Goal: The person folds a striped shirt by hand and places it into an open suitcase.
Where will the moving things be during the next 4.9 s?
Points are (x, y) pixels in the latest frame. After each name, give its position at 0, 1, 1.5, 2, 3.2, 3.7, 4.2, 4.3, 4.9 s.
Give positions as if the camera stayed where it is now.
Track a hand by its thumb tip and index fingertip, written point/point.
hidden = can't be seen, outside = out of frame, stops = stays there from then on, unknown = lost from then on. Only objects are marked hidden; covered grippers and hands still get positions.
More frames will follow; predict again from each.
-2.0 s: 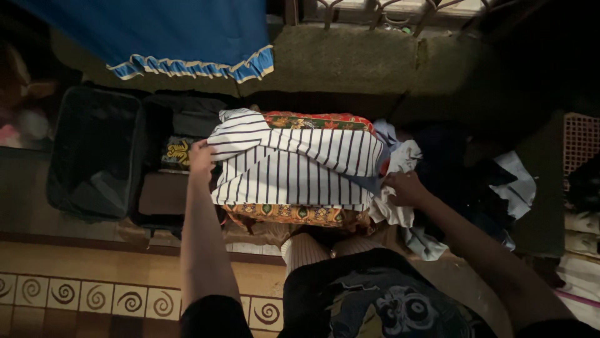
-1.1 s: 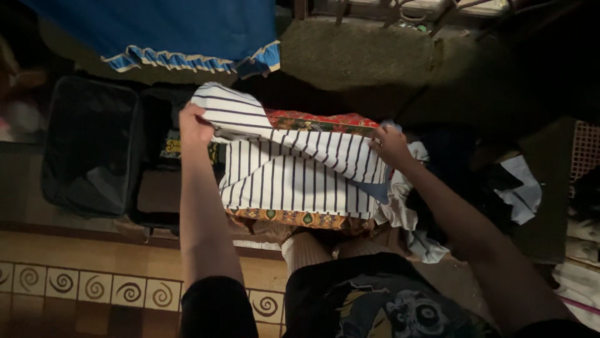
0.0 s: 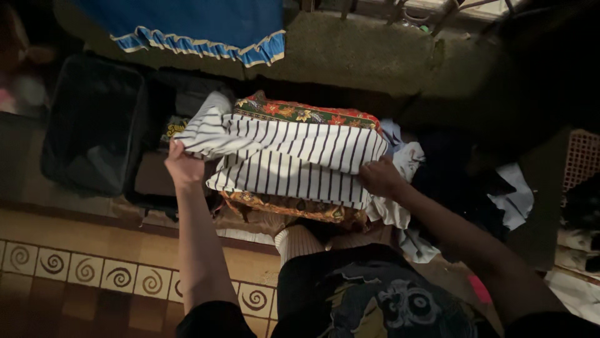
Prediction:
white shirt with dark stripes: (291, 158) (288, 167) (297, 167) (296, 168) (289, 170) (291, 175) (288, 181) (286, 180) (292, 176)
left hand: (181, 141)/(183, 133) (235, 135)/(240, 121) (232, 123)/(233, 123) (231, 128)/(230, 126) (253, 139)/(240, 120) (216, 136)/(211, 136) (212, 138)/(211, 140) (211, 135)/(204, 135) (220, 131)/(217, 133)
right hand: (360, 179)/(367, 176) (369, 150)/(371, 145) (374, 152)/(376, 153) (377, 152)/(380, 156) (311, 175)/(316, 150) (312, 178)/(316, 153) (312, 183)/(316, 156) (313, 183)/(317, 157) (314, 177)/(318, 151)

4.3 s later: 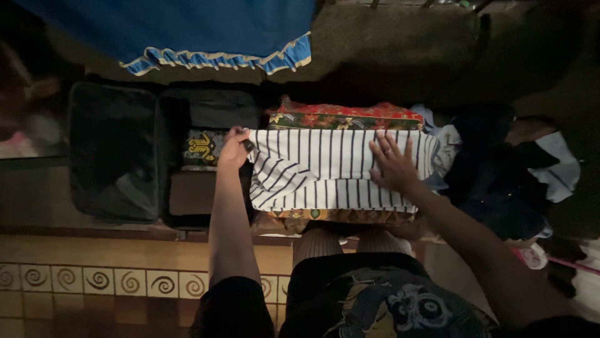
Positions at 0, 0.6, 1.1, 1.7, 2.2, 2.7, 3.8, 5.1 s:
white shirt with dark stripes: (339, 170) (345, 164) (336, 160) (323, 163) (330, 156) (323, 161) (323, 166) (316, 161)
left hand: (249, 129)/(242, 131) (257, 123)/(253, 125) (341, 148)/(327, 127) (328, 149)/(315, 125) (328, 148)/(314, 123) (328, 149)/(315, 125) (335, 154)/(322, 131) (269, 139)/(248, 117)
right hand: (371, 171)/(373, 142) (373, 164)/(375, 137) (358, 158)/(362, 132) (388, 137)/(391, 118) (398, 136)/(400, 116) (383, 142)/(388, 125) (341, 161)/(348, 134) (337, 156)/(343, 127)

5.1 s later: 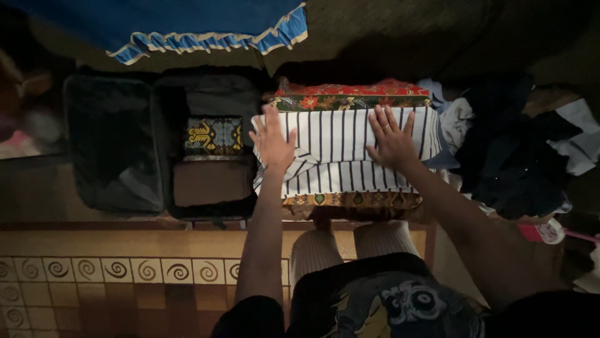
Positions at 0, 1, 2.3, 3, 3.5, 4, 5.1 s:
white shirt with dark stripes: (345, 152) (345, 150) (356, 130) (364, 133) (370, 131) (360, 121) (357, 127)
left hand: (294, 131)/(272, 108) (236, 157)/(229, 146) (319, 205)/(319, 200) (315, 179)/(323, 157) (294, 175)/(298, 150) (282, 128)/(281, 126) (334, 152)/(335, 145)
right hand: (367, 147)/(373, 115) (373, 144)/(378, 112) (313, 176)/(303, 159) (346, 247)/(336, 246) (366, 186)/(329, 161) (449, 97)/(433, 80) (446, 96)/(460, 83)

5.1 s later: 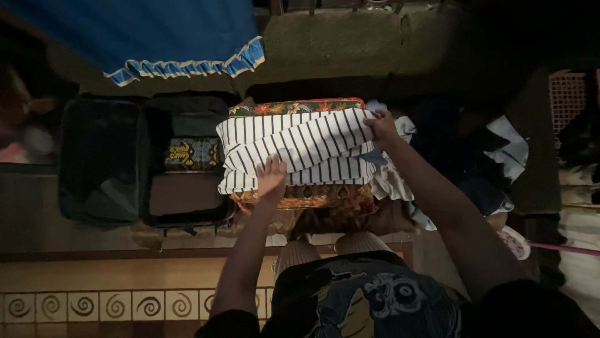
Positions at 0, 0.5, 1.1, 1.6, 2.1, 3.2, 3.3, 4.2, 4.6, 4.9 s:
white shirt with dark stripes: (298, 150) (301, 147) (300, 151) (302, 152) (301, 162) (289, 167) (289, 166) (294, 164) (282, 160) (289, 153)
left hand: (280, 172)/(281, 165) (276, 172)/(276, 153) (285, 182)/(277, 150) (327, 153)/(316, 134) (276, 173)/(253, 163) (222, 167)/(233, 173) (228, 171)/(230, 180) (237, 195)/(242, 191) (234, 193)/(237, 190) (255, 186)/(253, 183)
right hand: (366, 122)/(377, 113) (375, 138)/(374, 121) (375, 153)/(370, 126) (327, 155)/(326, 135) (327, 172)/(325, 145) (321, 172)/(316, 145) (317, 168)/(314, 143) (239, 144)/(237, 135) (227, 138)/(226, 137) (254, 122)/(247, 124)

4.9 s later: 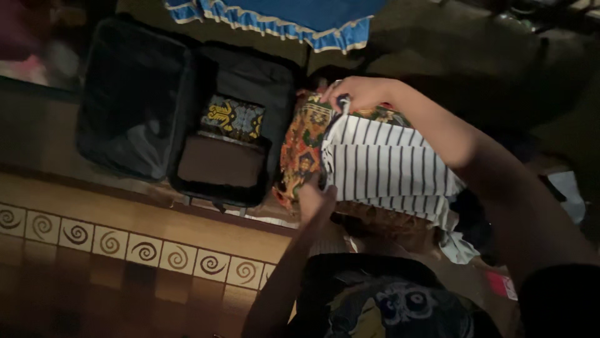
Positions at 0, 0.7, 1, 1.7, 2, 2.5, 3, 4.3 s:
left hand: (333, 188)/(328, 181) (393, 203)/(384, 183) (376, 199)/(378, 188) (357, 196)/(361, 180) (334, 191)/(346, 174) (368, 196)/(374, 181) (376, 196)/(375, 174) (374, 182)/(341, 166)
right hand: (354, 111)/(346, 112) (392, 127)/(398, 128) (398, 130)/(395, 126) (401, 136)/(404, 124) (401, 125)/(401, 117) (398, 130)/(404, 126) (399, 135)/(395, 131) (354, 152)/(339, 134)

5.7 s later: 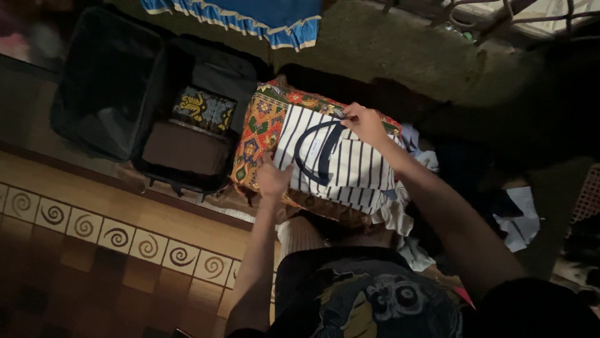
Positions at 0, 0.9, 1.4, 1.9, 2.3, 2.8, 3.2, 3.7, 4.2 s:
white shirt with dark stripes: (337, 158) (332, 158) (321, 153) (347, 162) (347, 155) (351, 153) (355, 150) (366, 152) (366, 152)
left hand: (292, 165)/(268, 153) (291, 166)/(282, 164) (263, 153)/(247, 150) (312, 180)/(303, 165) (344, 188)/(344, 175) (348, 184)/(349, 170) (350, 188)/(351, 173) (349, 174)/(344, 151) (353, 178)/(347, 148)
right hand: (343, 121)/(348, 113) (300, 116)/(294, 106) (279, 97)/(271, 91) (322, 108)/(317, 107) (370, 132)/(363, 129) (344, 122)/(348, 116) (343, 112)/(348, 112) (366, 115)/(367, 113) (361, 127)/(372, 124)

